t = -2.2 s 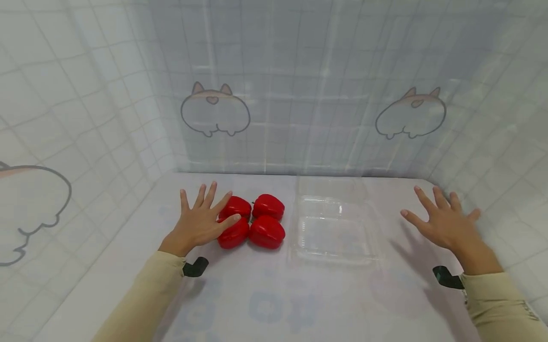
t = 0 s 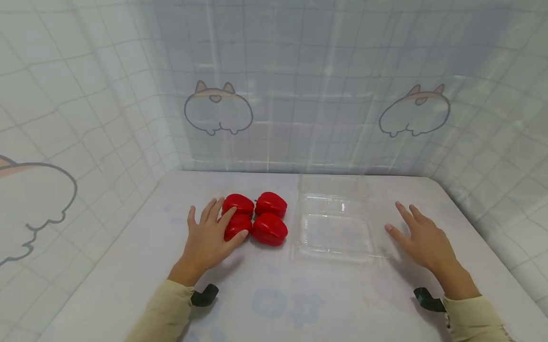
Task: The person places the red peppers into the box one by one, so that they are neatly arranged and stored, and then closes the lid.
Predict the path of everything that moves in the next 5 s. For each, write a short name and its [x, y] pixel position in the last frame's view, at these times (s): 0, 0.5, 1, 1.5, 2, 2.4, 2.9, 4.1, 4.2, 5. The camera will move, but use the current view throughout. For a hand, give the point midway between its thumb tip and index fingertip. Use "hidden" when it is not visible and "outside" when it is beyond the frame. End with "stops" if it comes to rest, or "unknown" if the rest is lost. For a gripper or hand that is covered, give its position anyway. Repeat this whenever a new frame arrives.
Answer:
red bell pepper: [236, 228] [236, 228] [236, 228] [236, 228] [235, 227] [234, 228] [232, 227] [229, 225] [228, 223] [228, 218]
left hand: [230, 222] [225, 223] [221, 223] [221, 223] [223, 226] [223, 226] [220, 226] [217, 224] [215, 224] [215, 215]
right hand: [388, 217] [384, 218] [381, 221] [375, 223] [371, 226] stops

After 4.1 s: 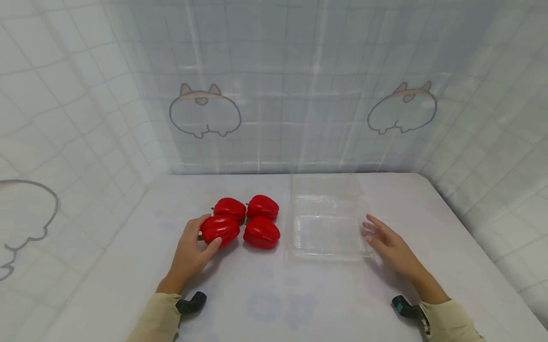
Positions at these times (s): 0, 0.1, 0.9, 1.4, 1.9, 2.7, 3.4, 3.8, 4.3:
red bell pepper: [220, 231] [220, 229] [219, 224] [234, 215] [258, 209] [278, 202] [295, 199] [301, 199] [307, 200]
left hand: [208, 230] [207, 230] [206, 221] [221, 214] [246, 207] [266, 198] [284, 196] [291, 196] [297, 197]

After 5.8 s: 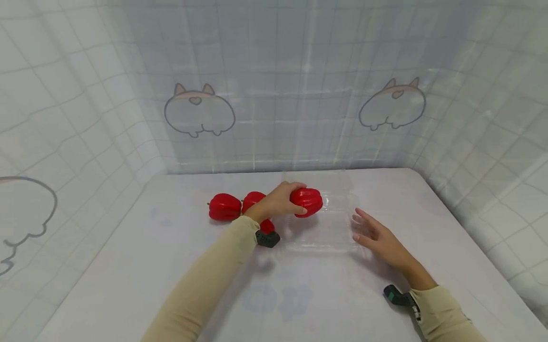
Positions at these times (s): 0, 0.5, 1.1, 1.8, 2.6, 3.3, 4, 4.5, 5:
left hand: [299, 201] [299, 205] [297, 209] [298, 212] [297, 210] [281, 208] [250, 207] [238, 210] [241, 219]

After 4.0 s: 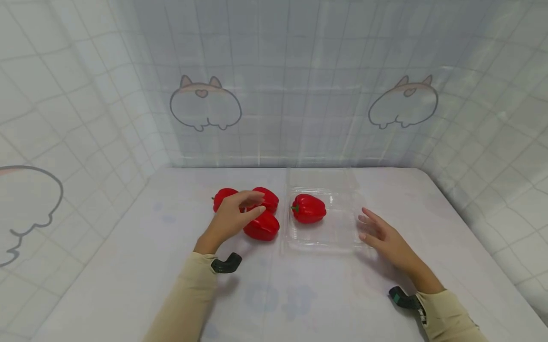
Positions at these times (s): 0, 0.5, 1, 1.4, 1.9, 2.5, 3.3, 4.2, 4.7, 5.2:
red bell pepper: [262, 225] [262, 225] [262, 225] [263, 223] [267, 227] [267, 226] [266, 217] [276, 213] [282, 207] [295, 204]
left hand: [255, 205] [243, 206] [246, 216] [248, 219] [249, 222] [245, 220] [245, 210] [255, 203] [263, 200] [281, 203]

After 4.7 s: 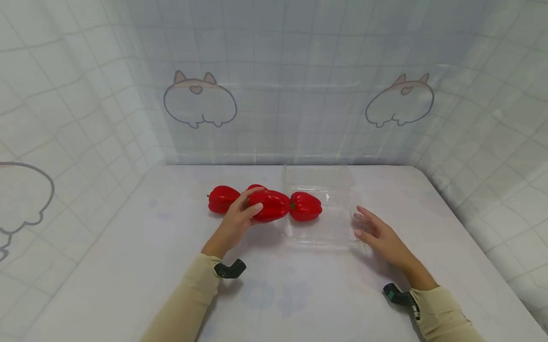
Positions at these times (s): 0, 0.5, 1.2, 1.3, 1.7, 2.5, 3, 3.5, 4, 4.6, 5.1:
red bell pepper: [269, 205] [285, 200] [309, 198] [313, 197] [324, 193] [335, 194] [338, 194] [341, 199] [342, 204] stops
left hand: [258, 198] [276, 201] [300, 197] [303, 197] [314, 193] [329, 190] [330, 191] [334, 195] [336, 202] [337, 204] [339, 207]

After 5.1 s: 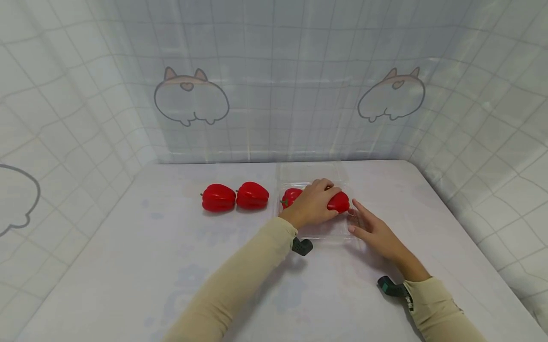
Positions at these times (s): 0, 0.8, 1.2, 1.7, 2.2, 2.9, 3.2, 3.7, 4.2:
left hand: [333, 202] [330, 200] [322, 198] [291, 194] [274, 196] [237, 184] [218, 181] [202, 184] [205, 190]

